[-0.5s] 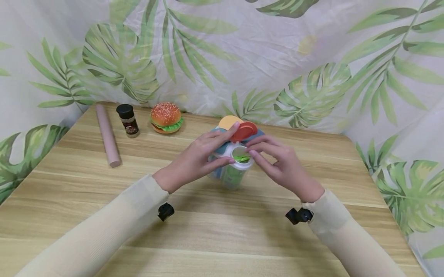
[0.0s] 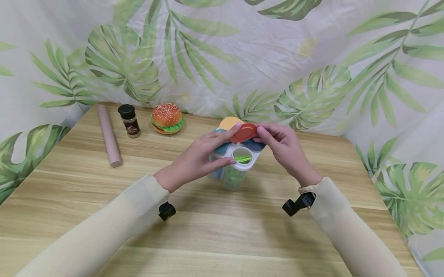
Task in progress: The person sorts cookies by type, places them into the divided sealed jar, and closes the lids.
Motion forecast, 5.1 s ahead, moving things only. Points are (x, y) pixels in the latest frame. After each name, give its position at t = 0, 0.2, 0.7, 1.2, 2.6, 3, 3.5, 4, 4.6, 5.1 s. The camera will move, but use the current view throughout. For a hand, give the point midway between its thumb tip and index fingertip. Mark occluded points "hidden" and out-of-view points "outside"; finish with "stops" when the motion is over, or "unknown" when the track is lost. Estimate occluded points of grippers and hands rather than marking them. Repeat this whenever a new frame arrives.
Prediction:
red hinged jar lid: (243, 132) (244, 133) (245, 135) (245, 145) (241, 157) (241, 156) (241, 157) (242, 155) (242, 155) (250, 150)
left hand: (229, 145) (230, 144) (228, 138) (229, 145) (229, 155) (229, 156) (228, 158) (220, 136) (205, 125) (204, 129)
right hand: (246, 129) (244, 128) (245, 133) (245, 144) (243, 162) (243, 164) (243, 164) (248, 156) (252, 153) (256, 141)

